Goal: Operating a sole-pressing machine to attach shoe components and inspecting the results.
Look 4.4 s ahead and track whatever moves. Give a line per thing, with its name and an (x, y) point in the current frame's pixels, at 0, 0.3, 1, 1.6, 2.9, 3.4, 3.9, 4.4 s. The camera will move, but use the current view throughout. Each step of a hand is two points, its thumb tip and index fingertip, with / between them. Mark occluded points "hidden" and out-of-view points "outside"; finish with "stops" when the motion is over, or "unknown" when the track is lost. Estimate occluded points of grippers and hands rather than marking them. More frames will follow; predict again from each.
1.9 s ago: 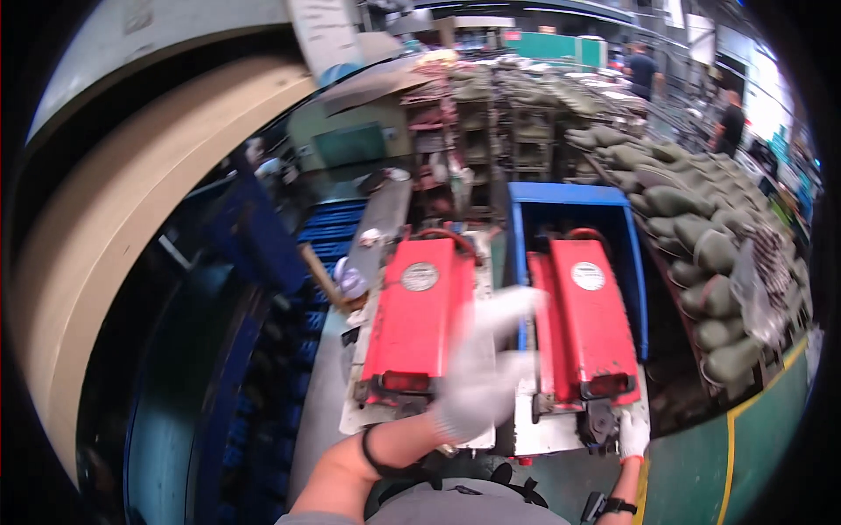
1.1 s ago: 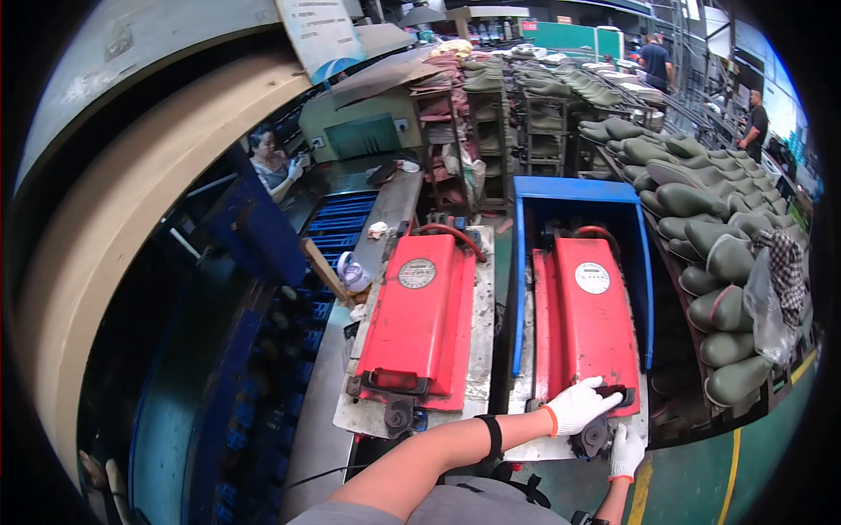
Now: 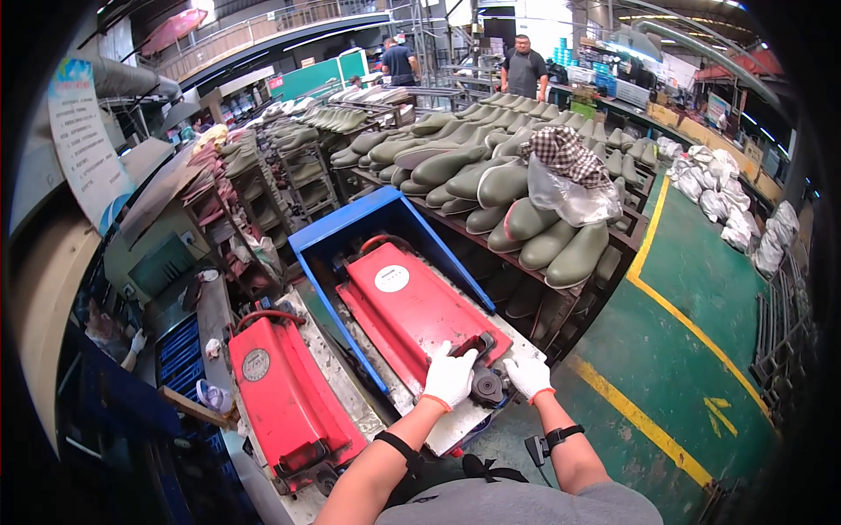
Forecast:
left hand: (469, 370)/(472, 356) (469, 369)/(471, 355) (469, 370)/(471, 353) (468, 370)/(469, 356) (470, 368)/(470, 354) (472, 370)/(471, 356) (475, 365)/(471, 353) (463, 336)/(464, 312)
right hand: (506, 361)/(514, 367) (505, 362)/(512, 365) (505, 361)/(509, 365) (505, 362)/(509, 363) (506, 361)/(510, 360) (509, 376)/(515, 379) (481, 422)/(507, 391) (487, 405)/(493, 385)

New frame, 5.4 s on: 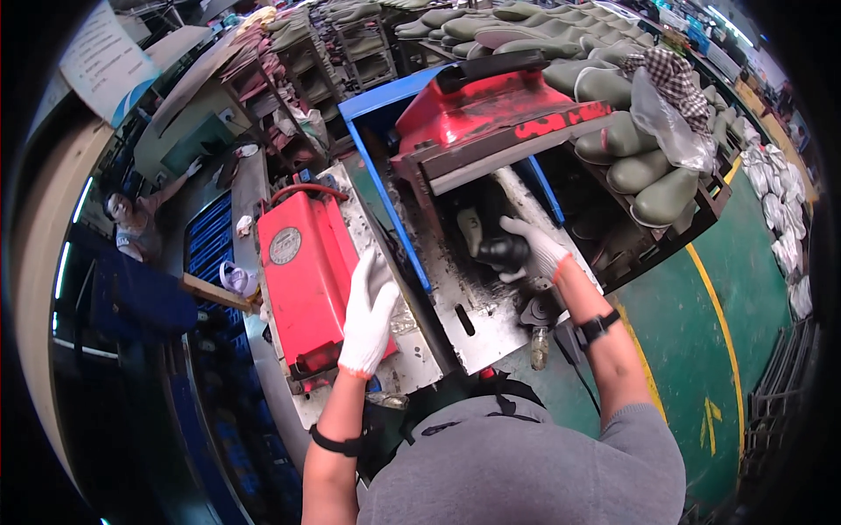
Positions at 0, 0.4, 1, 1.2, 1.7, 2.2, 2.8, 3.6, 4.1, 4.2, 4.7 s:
black shoe on a last: (491, 243) (417, 316) (294, 425) (286, 450) (236, 445) (256, 447) (256, 447) hidden hidden hidden hidden
black shoe on a last: hidden hidden hidden hidden hidden (271, 487) (280, 494) (278, 408) (473, 269) (487, 245) (489, 246)
left hand: (391, 287)/(369, 251) (357, 386)/(361, 356) (291, 447)/(292, 436) (275, 446)/(276, 444) (247, 444)/(241, 455) (259, 495)/(279, 506) (267, 497)/(273, 491) (285, 458)/(298, 411) (410, 318)/(380, 278) (391, 278)/(354, 236) (436, 118)/(406, 70)
right hand: (501, 221)/(489, 237) (445, 321)/(424, 307) (335, 409)/(320, 388) (367, 392)/(348, 379) (375, 391)/(355, 375) (387, 385)/(366, 372) (383, 388)/(364, 373) (342, 420)/(324, 381) (487, 269)/(487, 231) (493, 244)/(498, 202) (483, 244)/(481, 201)

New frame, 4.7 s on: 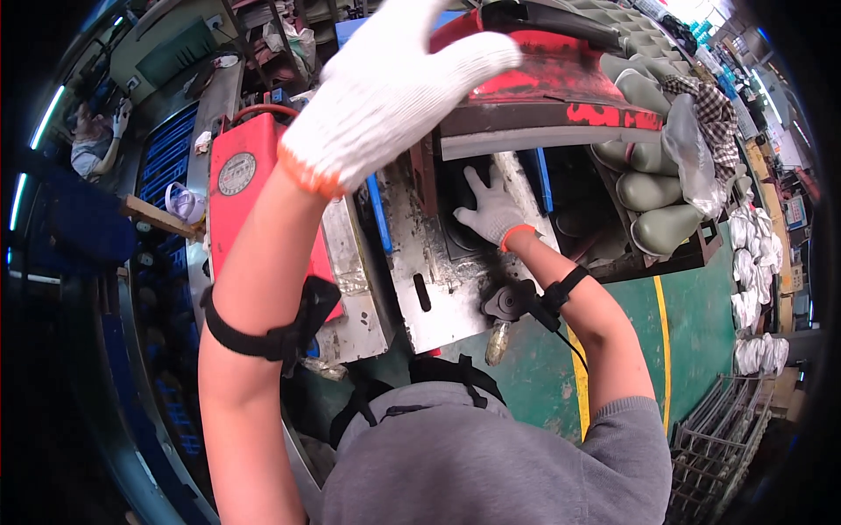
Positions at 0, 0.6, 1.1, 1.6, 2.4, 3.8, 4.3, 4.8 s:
red press lid with white label: (545, 85) (519, 136) (464, 160) (463, 169) (470, 165) stops
cam locking lever with brass handle: (503, 320) (503, 320) (506, 316) (517, 312) (520, 304) stops
left hand: (477, 57)/outside (537, 127)/(546, 80) (484, 267)/(511, 253) (475, 274)/(500, 262) (404, 287)/(414, 259) (317, 314)/(297, 315) stops
right hand: (459, 213)/(469, 166) (507, 225)/(515, 205) (504, 328)/(495, 330) (538, 322)/(527, 330) (426, 342)/(427, 335) (310, 356)/(323, 341) stops

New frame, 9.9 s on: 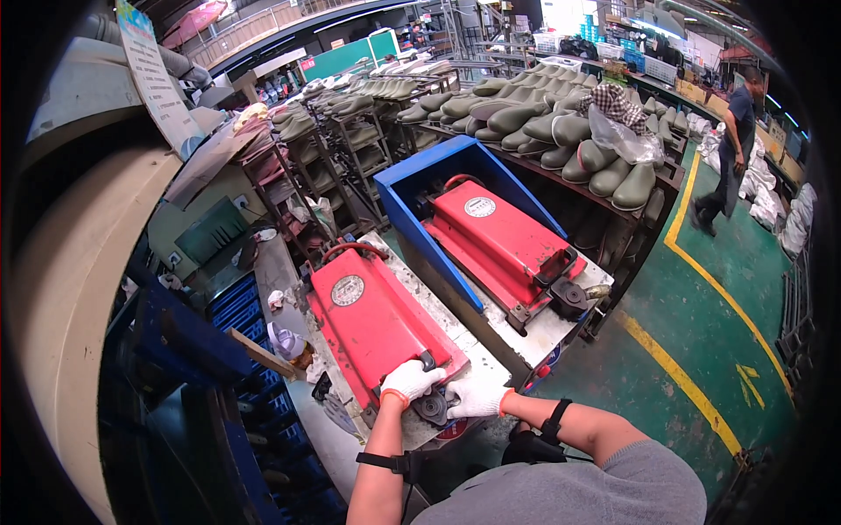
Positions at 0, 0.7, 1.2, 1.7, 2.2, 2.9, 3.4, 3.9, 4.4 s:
red press lid with gray label: (378, 323) (378, 323) (378, 323) (380, 322) (381, 321) (357, 285) (344, 307) stops
cam locking lever with brass handle: (435, 404) (435, 404) (434, 405) (435, 412) (433, 421) (436, 427) stops
black shoe on a last: hidden hidden hidden hidden hidden hidden (394, 368) (363, 462) (316, 504)
right hand: (449, 415)/(454, 400) (446, 414)/(447, 400) (446, 416)/(447, 401) (431, 439)/(450, 453) (429, 438)/(448, 445) (376, 370)/(379, 331) (409, 348)/(404, 341) (423, 433)/(407, 413) (437, 419)/(419, 410)

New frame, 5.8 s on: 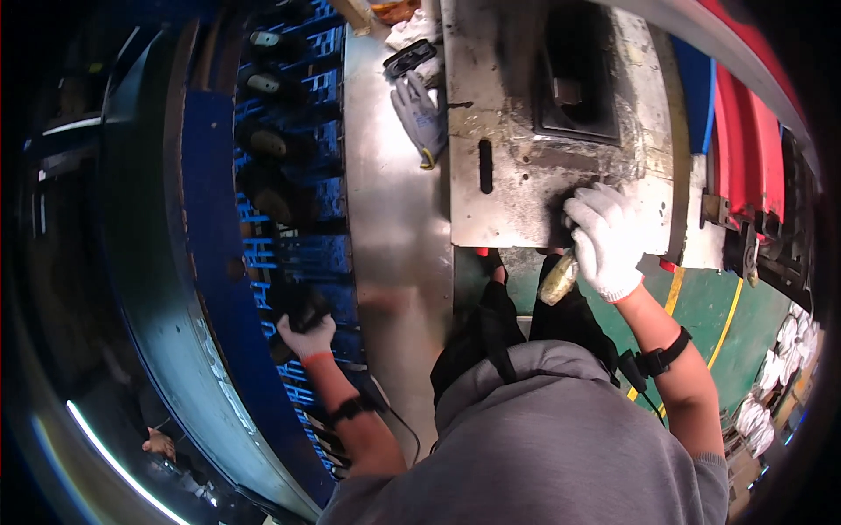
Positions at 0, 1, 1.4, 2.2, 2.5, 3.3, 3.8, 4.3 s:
red press lid with white label: (749, 151) (749, 151) (749, 151) (749, 151) (749, 151) (749, 151) (761, 137) (784, 150)
red press lid with gray label: (729, 52) (729, 52) (731, 34) (597, 41) (583, 45) (603, 47) stops
cam locking lever with brass handle: (746, 256) (746, 256) (746, 256) (746, 256) (746, 256) (746, 264) (721, 243) (737, 268)
cam locking lever with brass handle: (569, 262) (569, 262) (569, 262) (569, 262) (590, 252) (682, 263) (682, 263) hidden
black shoe on a last: (304, 307) (562, 97) (537, 104) hidden hidden hidden hidden hidden
right hand: (577, 230)/(571, 204) (569, 53)/(576, 31) (525, 62)/(542, 34) (582, 272)/(565, 264) (556, 256)/(528, 252) (744, 246)/(744, 243) (734, 263)/(726, 263) (751, 270)/(750, 258)

